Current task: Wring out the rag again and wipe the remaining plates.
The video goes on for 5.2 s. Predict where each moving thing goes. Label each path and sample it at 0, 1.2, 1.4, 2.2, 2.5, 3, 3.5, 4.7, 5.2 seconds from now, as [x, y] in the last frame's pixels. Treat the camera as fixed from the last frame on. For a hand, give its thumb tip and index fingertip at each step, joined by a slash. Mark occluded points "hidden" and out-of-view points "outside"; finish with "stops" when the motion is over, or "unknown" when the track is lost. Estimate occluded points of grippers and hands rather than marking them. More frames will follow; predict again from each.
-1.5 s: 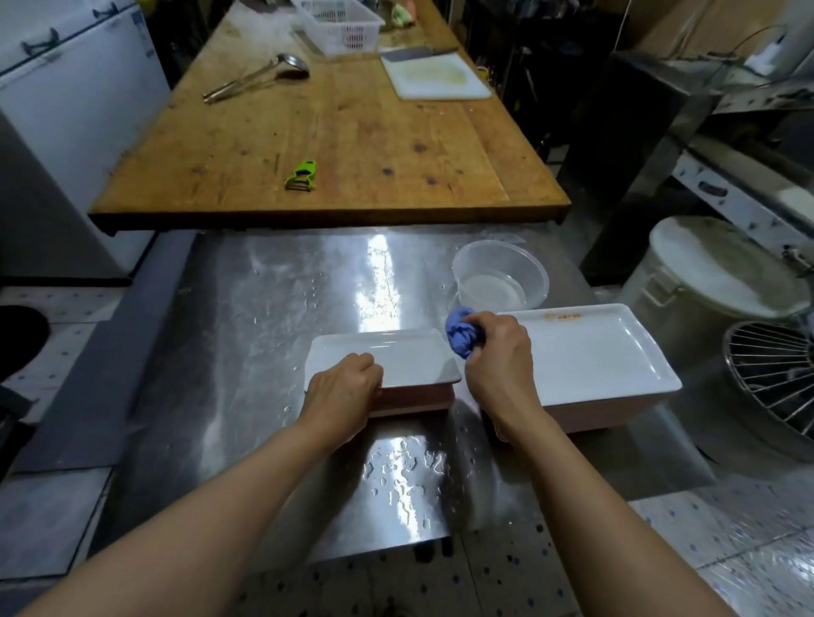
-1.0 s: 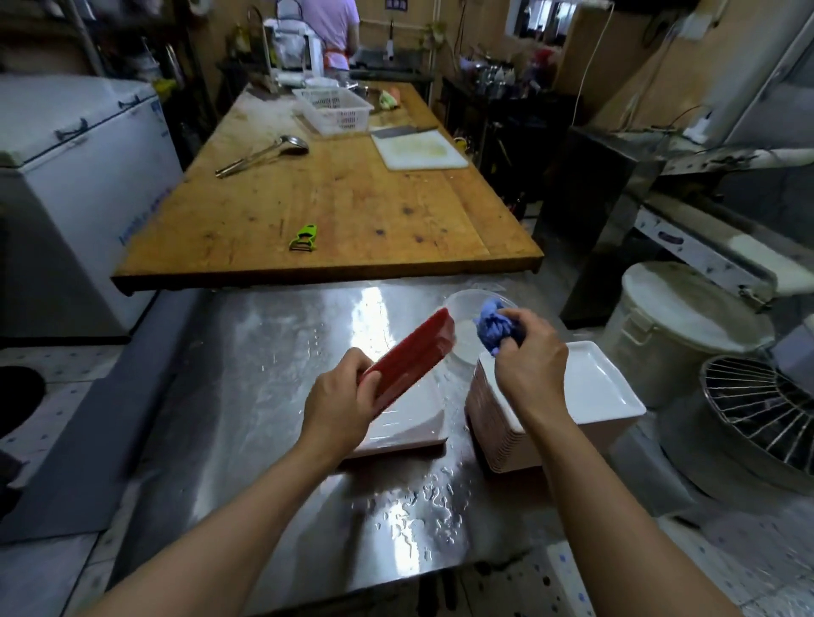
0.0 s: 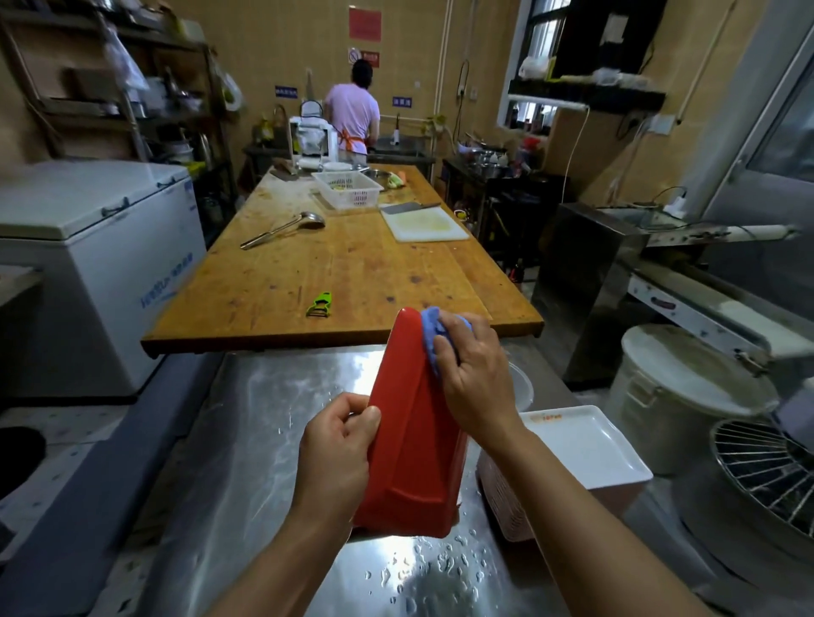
blue rag: [440, 335] [517, 367] [500, 367] [492, 387] [434, 386] [484, 357] [535, 391] [661, 528] [621, 511]
red and white rectangular plate: [415, 426] [446, 388] [435, 400] [433, 373] [454, 377] [439, 392] [433, 386] [592, 455] [569, 451]
left hand: [371, 403]/[384, 414] [351, 316]/[392, 348] [378, 345]/[407, 359] [381, 362]/[393, 362] [392, 366]/[420, 362] [390, 384]/[407, 378] [376, 385]/[380, 385] [509, 453]/[533, 450] [444, 466]/[453, 439]
right hand: [438, 334]/[433, 313] [502, 381]/[494, 340] [488, 379]/[474, 343] [474, 408]/[476, 364] [410, 400]/[406, 357] [469, 358]/[482, 326] [530, 378]/[525, 394] [644, 491]/[656, 478] [613, 488]/[621, 464]

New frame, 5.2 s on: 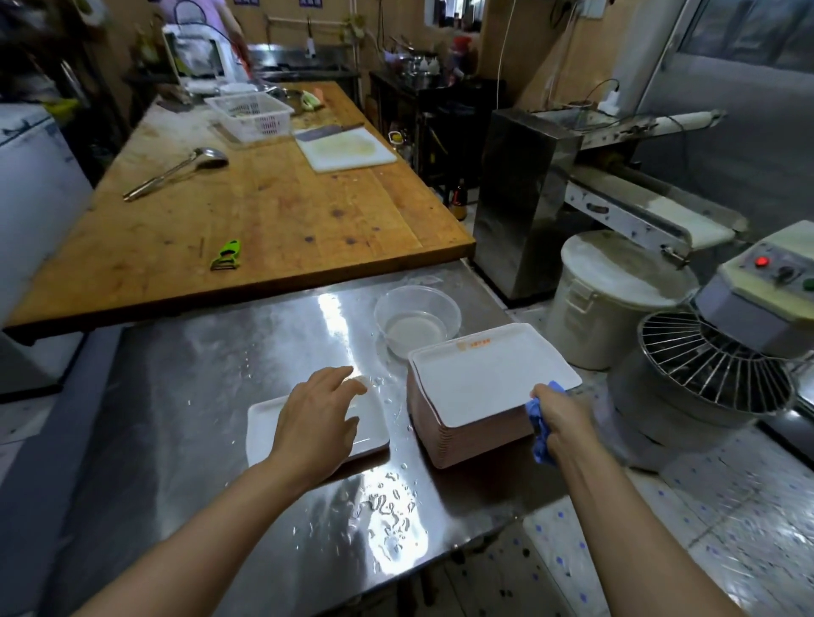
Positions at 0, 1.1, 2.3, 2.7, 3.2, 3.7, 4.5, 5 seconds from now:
blue rag: [541, 424] [344, 421] [265, 419] [278, 460] [296, 466] [337, 404] [351, 438] [368, 427]
left hand: [354, 414]/[363, 384] [255, 457]/[240, 432] [255, 462]/[253, 431] [239, 466]/[262, 425] [259, 453]/[253, 438] [257, 453]/[249, 441] [242, 448]/[239, 430] [316, 462]/[317, 459]
right hand: [532, 403]/[541, 378] [349, 408]/[357, 398] [265, 432]/[254, 417] [288, 475]/[264, 468] [300, 478]/[284, 467] [343, 402]/[339, 386] [361, 435]/[353, 424] [390, 435]/[378, 416]

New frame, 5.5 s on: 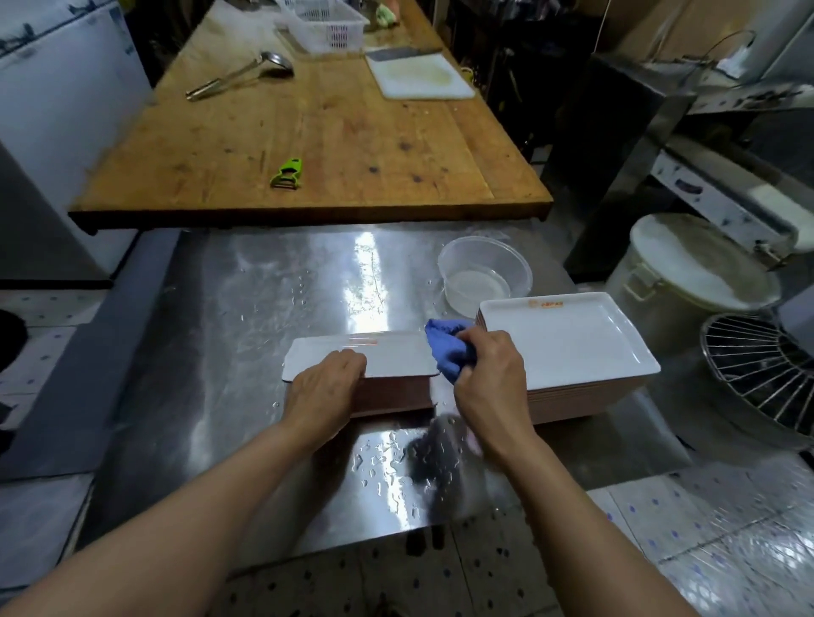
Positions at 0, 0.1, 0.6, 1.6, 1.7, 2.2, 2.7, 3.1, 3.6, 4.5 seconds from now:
blue rag: [449, 347] [460, 333] [476, 270] [467, 202] [470, 196] [460, 264] [535, 246] [484, 241] [450, 305] [494, 277]
red and white rectangular plate: [361, 356] [361, 351] [373, 335] [390, 326] [398, 320] [379, 248] [410, 272] [394, 278] [389, 269] [413, 296]
left hand: [344, 383]/[353, 381] [351, 360]/[354, 362] [329, 316]/[334, 331] [323, 291]/[347, 285] [330, 292]/[353, 286] [323, 244]/[323, 238] [264, 142]/[335, 191] [303, 215]/[322, 217] [308, 235]/[325, 249] [326, 275]/[348, 269]
right hand: [470, 364]/[456, 342] [482, 354]/[467, 328] [492, 293]/[474, 259] [464, 196]/[437, 192] [471, 190]/[448, 160] [447, 276]/[475, 214] [484, 268]/[496, 250] [470, 249]/[466, 213] [437, 337]/[429, 269] [499, 267]/[501, 236]

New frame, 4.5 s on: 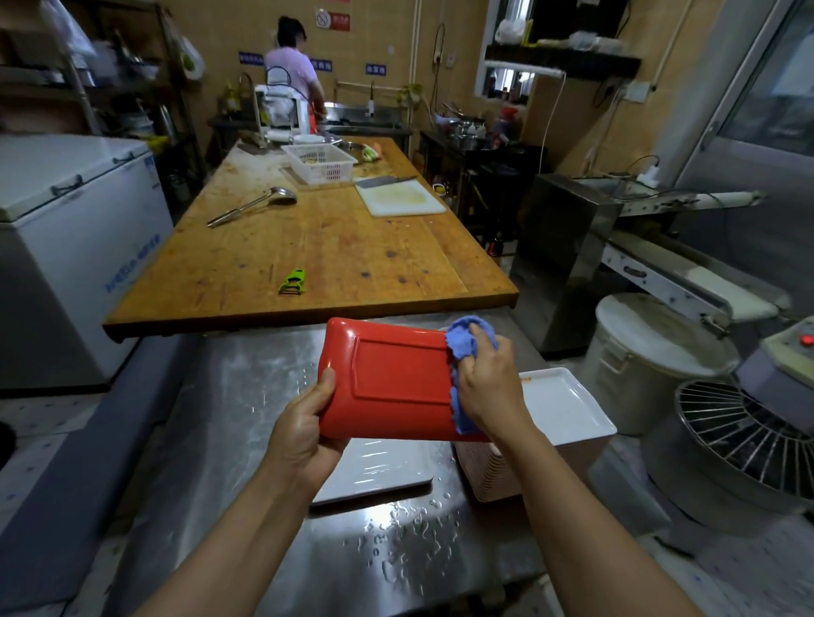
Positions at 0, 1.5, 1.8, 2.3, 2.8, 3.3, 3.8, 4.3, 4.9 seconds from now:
blue rag: [466, 360] [603, 480] [577, 472] [571, 462] [414, 419] [388, 441] [374, 422] [322, 444] [337, 475]
red and white rectangular plate: [404, 379] [561, 418] [546, 414] [537, 408] stops
left hand: [339, 367]/[355, 361] [464, 427]/[486, 398] [453, 423]/[465, 397] [417, 423]/[424, 401] [323, 445]/[319, 415] [312, 472]/[303, 459] [309, 483]/[302, 456] [306, 477]/[304, 451] [306, 474]/[308, 456]
right hand: [468, 352]/[468, 328] [605, 457]/[616, 461] [571, 439]/[581, 446] [572, 415]/[574, 441] [409, 424]/[409, 415] [393, 464]/[390, 436] [376, 435]/[378, 419] [331, 460]/[314, 446] [357, 490]/[331, 480]

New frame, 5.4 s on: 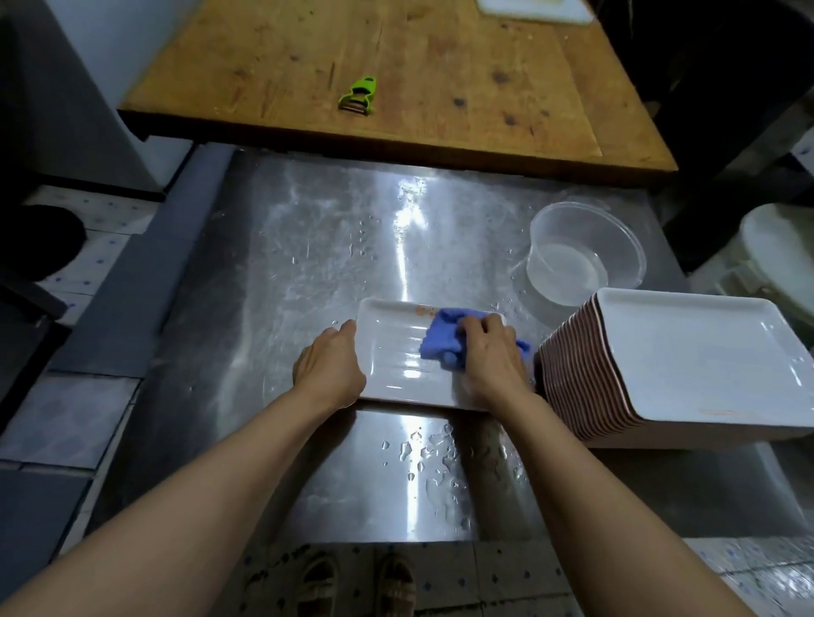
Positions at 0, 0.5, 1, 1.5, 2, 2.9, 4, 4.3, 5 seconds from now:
blue rag: [455, 337] [413, 368] [482, 381] [518, 408] [560, 370] [543, 102] [612, 247] [665, 299] [663, 231]
red and white rectangular plate: [429, 355] [429, 355] [429, 355] [433, 356] [449, 331] [504, 335] [533, 255] [548, 253] [508, 271]
left hand: [345, 365]/[351, 338] [349, 361]/[352, 335] [375, 363]/[366, 331] [424, 389]/[422, 385] [442, 324]/[433, 319] [439, 251]/[455, 276] [439, 234]/[460, 252] [481, 208]/[514, 221] [403, 146]/[460, 188]
right hand: [463, 350]/[465, 326] [420, 384]/[401, 370] [504, 392]/[489, 365] [531, 425]/[529, 394] [565, 378]/[570, 347] [550, 71]/[563, 12] [629, 246]/[670, 189] [664, 256]/[671, 231] [681, 224]/[644, 186]

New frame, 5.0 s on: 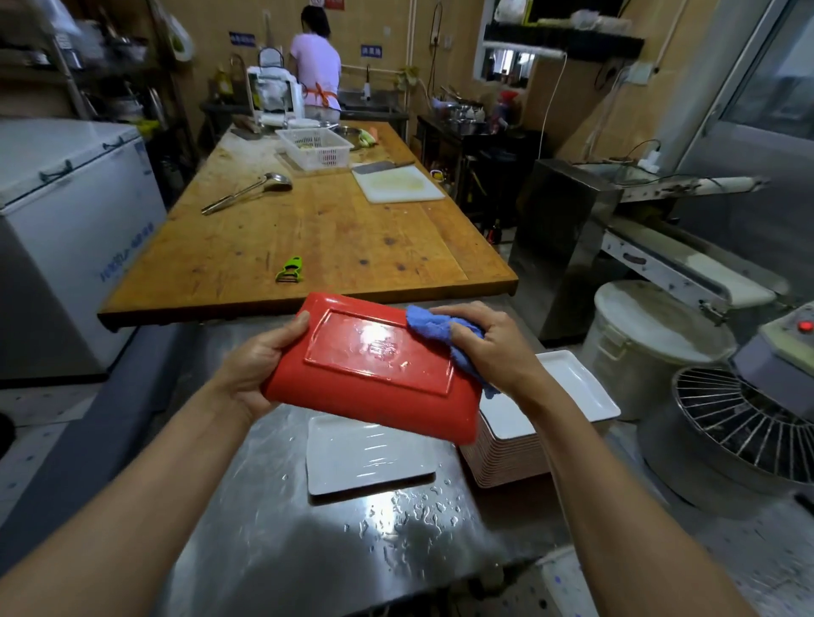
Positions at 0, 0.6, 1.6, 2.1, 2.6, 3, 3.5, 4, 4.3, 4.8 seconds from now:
blue rag: [441, 331] [428, 353] [451, 359] [495, 404] [581, 444] [616, 479] [581, 461] [563, 463] [501, 451] [395, 440]
red and white rectangular plate: [376, 364] [378, 353] [375, 366] [369, 338] [492, 389] [557, 403] [547, 394] [539, 389] stops
left hand: [314, 317]/[342, 331] [318, 326]/[347, 329] [312, 337]/[334, 336] [309, 326]/[323, 319] [472, 418]/[464, 421] [504, 415]/[506, 409] [425, 439]/[434, 410] [404, 451]/[410, 428] [357, 431]/[358, 409] [307, 461]/[303, 435]
right hand: [445, 327]/[428, 313] [408, 377]/[409, 345] [456, 319]/[447, 331] [504, 369]/[497, 380] [561, 360]/[530, 382] [597, 425]/[598, 441] [582, 422]/[583, 437] [573, 404]/[566, 434] [517, 381]/[507, 403] [405, 439]/[406, 415]

